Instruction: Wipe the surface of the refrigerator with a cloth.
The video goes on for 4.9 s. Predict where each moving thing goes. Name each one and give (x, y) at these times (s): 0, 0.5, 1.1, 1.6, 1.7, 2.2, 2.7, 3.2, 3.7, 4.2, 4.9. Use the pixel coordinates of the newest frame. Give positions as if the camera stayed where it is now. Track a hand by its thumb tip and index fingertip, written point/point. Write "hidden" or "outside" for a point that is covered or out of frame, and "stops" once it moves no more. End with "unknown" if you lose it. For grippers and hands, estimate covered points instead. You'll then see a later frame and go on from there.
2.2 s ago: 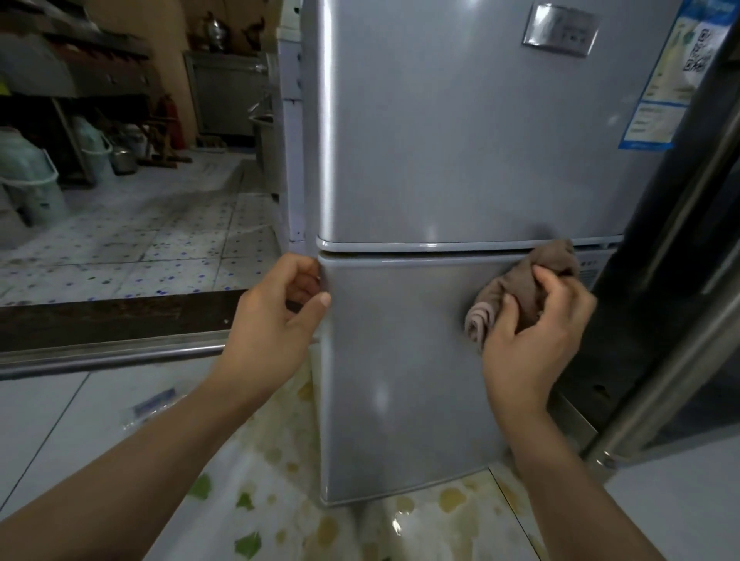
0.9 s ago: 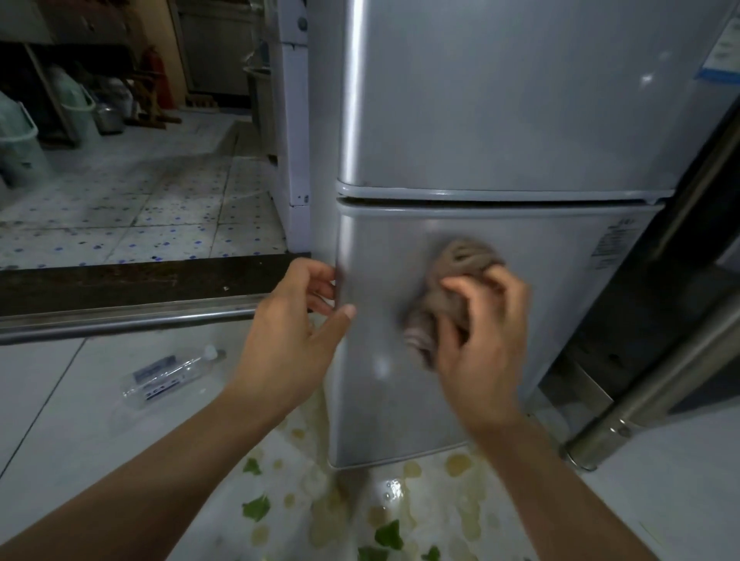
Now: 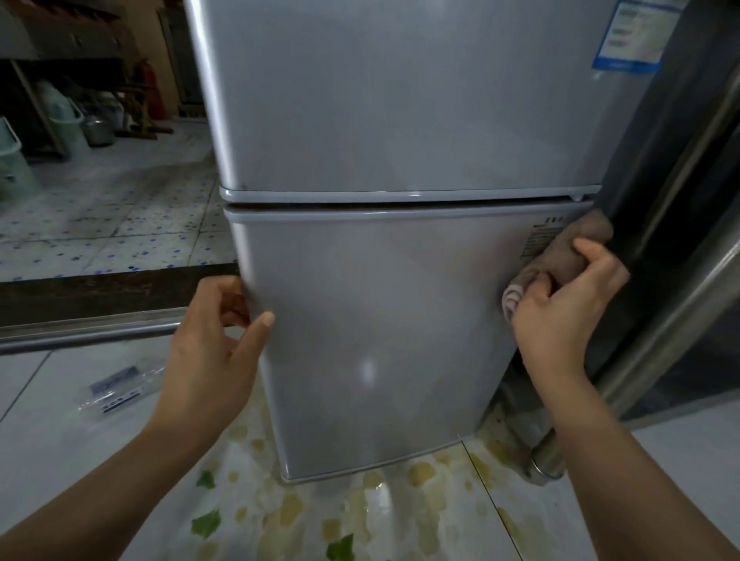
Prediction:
brown cleaning cloth: (557, 261) (509, 353) (465, 368) (401, 386) (385, 366) (331, 388) (297, 375) (282, 419) (327, 381) (372, 355) (425, 371)
left hand: (268, 312)/(254, 296) (270, 342)/(260, 328) (270, 341)/(259, 329) (272, 341)/(259, 329) (270, 344)/(259, 331) (270, 361)/(257, 348) (235, 403)/(238, 373) (214, 419)/(216, 388) (275, 420)/(262, 392) (284, 395)/(266, 388) (282, 396)/(266, 390)
right hand: (541, 280)/(576, 244) (503, 362)/(534, 336) (452, 372)/(488, 354) (395, 384)/(422, 369) (377, 358)/(408, 340) (330, 394)/(339, 370) (273, 395)/(285, 376) (291, 445)/(276, 441) (340, 390)/(322, 392) (386, 358)/(365, 364) (397, 404)/(409, 367)

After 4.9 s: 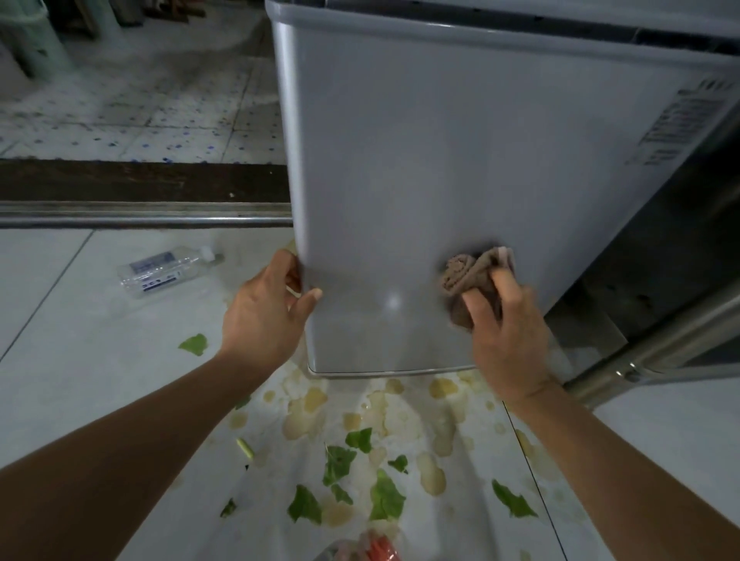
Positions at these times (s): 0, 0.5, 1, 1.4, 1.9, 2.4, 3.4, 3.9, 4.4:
brown cleaning cloth: (475, 281) (519, 242) (534, 274) (536, 309) (514, 339) (524, 317) (392, 321) (342, 334) (306, 352)
left hand: (316, 287)/(301, 278) (318, 286)/(300, 278) (317, 286)/(299, 277) (318, 287)/(302, 278) (315, 289)/(300, 283) (312, 311)/(303, 305) (288, 324)/(305, 312) (255, 333)/(274, 314) (237, 335)/(255, 315)
right hand: (440, 311)/(457, 276) (499, 261)/(513, 240) (512, 286)/(552, 262) (527, 309)/(560, 295) (522, 335)/(537, 307) (501, 329)/(554, 316) (381, 321)/(416, 311) (325, 339)/(368, 325) (306, 344)/(343, 347)

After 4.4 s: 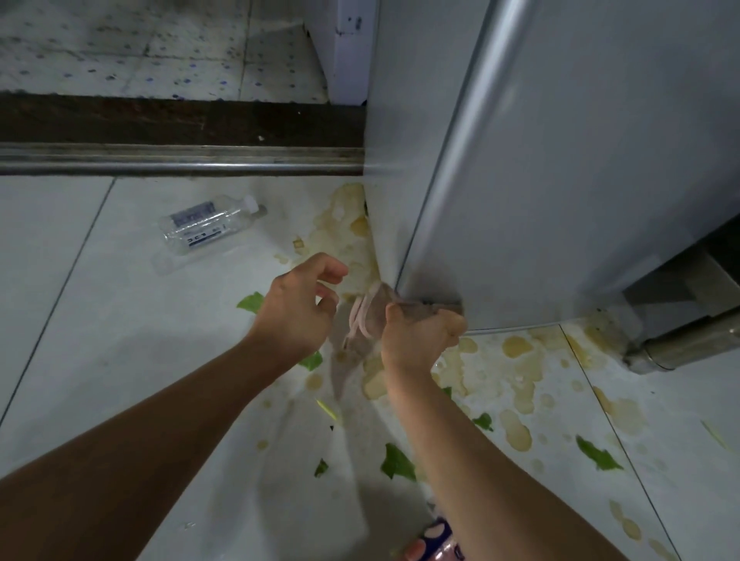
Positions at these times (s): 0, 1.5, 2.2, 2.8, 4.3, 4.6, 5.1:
brown cleaning cloth: (391, 311) (510, 331) (574, 319) (579, 328) (517, 333) (449, 340) (354, 380)
left hand: (327, 293)/(347, 272) (416, 285)/(408, 277) (425, 288)/(413, 277) (427, 290)/(415, 271) (411, 288)/(402, 270) (405, 291)/(403, 275) (349, 308)/(361, 281)
right hand: (390, 303)/(433, 305) (536, 328)/(543, 314) (589, 307)/(597, 293) (591, 302)/(596, 295) (545, 327)/(549, 319) (475, 335)/(486, 326) (372, 368)/(367, 340)

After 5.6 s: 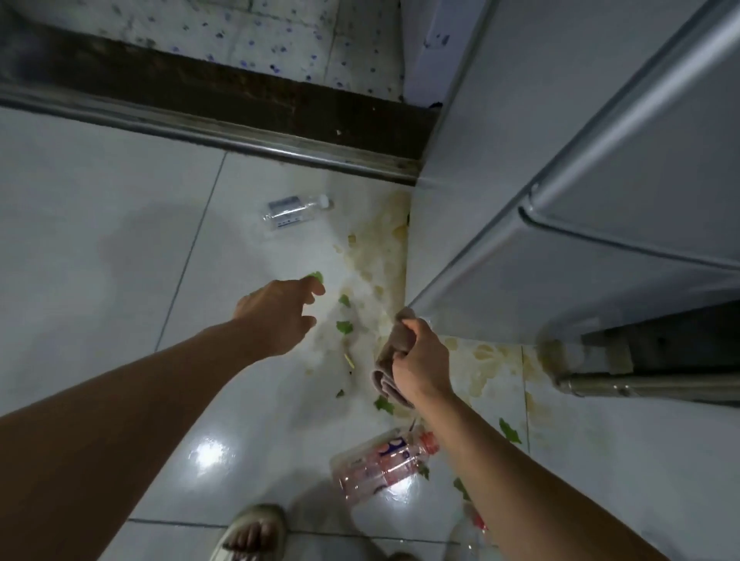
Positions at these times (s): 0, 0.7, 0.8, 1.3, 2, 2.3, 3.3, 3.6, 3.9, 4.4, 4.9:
brown cleaning cloth: (394, 357) outside outside outside outside outside outside outside outside outside outside
left hand: (313, 315)/(323, 288) outside outside outside outside outside outside outside outside outside outside
right hand: (402, 351)/(400, 319) outside outside outside outside outside outside (607, 52)/outside outside outside outside

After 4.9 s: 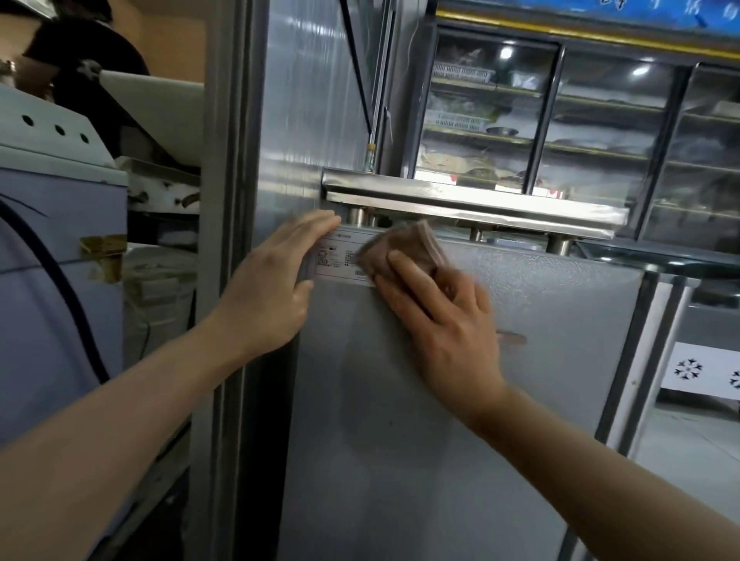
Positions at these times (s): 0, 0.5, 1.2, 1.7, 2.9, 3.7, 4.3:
brown cleaning cloth: (404, 253) (346, 258) (344, 393) (415, 417) (608, 400) (641, 437) (604, 470)
left hand: (310, 280)/(335, 209) (273, 307)/(285, 230) (247, 361)/(250, 293) (335, 368)/(299, 318) (337, 378)/(290, 337) (512, 308)/(517, 243) (459, 429)/(499, 361)
right hand: (407, 308)/(382, 272) (355, 308)/(329, 281) (340, 437)/(316, 422) (428, 458)/(394, 431) (565, 440)/(567, 414) (614, 453)/(601, 415) (602, 511)/(574, 477)

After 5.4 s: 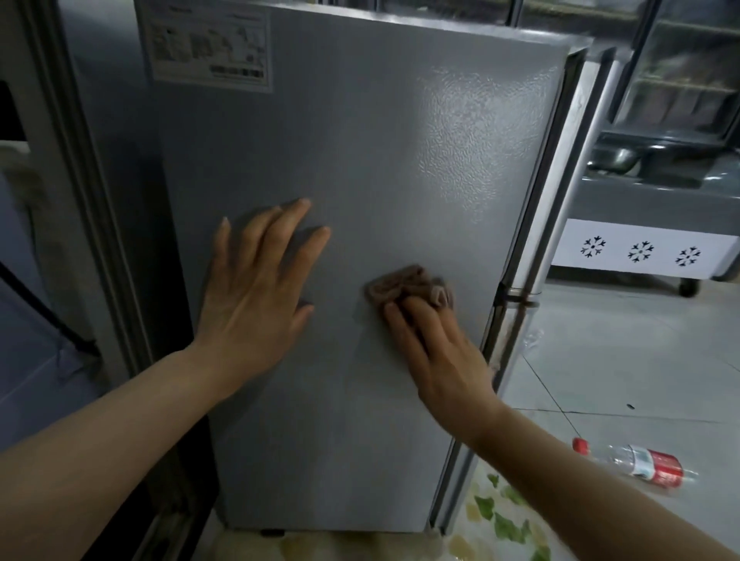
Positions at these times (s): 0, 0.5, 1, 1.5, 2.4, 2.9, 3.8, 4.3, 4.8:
brown cleaning cloth: (409, 293) (321, 317) (274, 308) (218, 301) (266, 261) (345, 342) (433, 383) (420, 385) (383, 361)
left hand: (302, 314)/(313, 229) (226, 313)/(219, 223) (215, 317)/(169, 220) (202, 347)/(158, 262) (217, 376)/(190, 308) (243, 389)/(199, 318) (250, 401)/(194, 333) (253, 428)/(194, 361) (249, 435)/(198, 367)
right hand: (406, 341)/(388, 300) (328, 346)/(310, 335) (284, 333)/(264, 319) (229, 324)/(200, 305) (291, 298)/(260, 277) (367, 363)/(339, 349) (451, 412)/(438, 396) (436, 418)/(422, 397) (390, 398)/(372, 368)

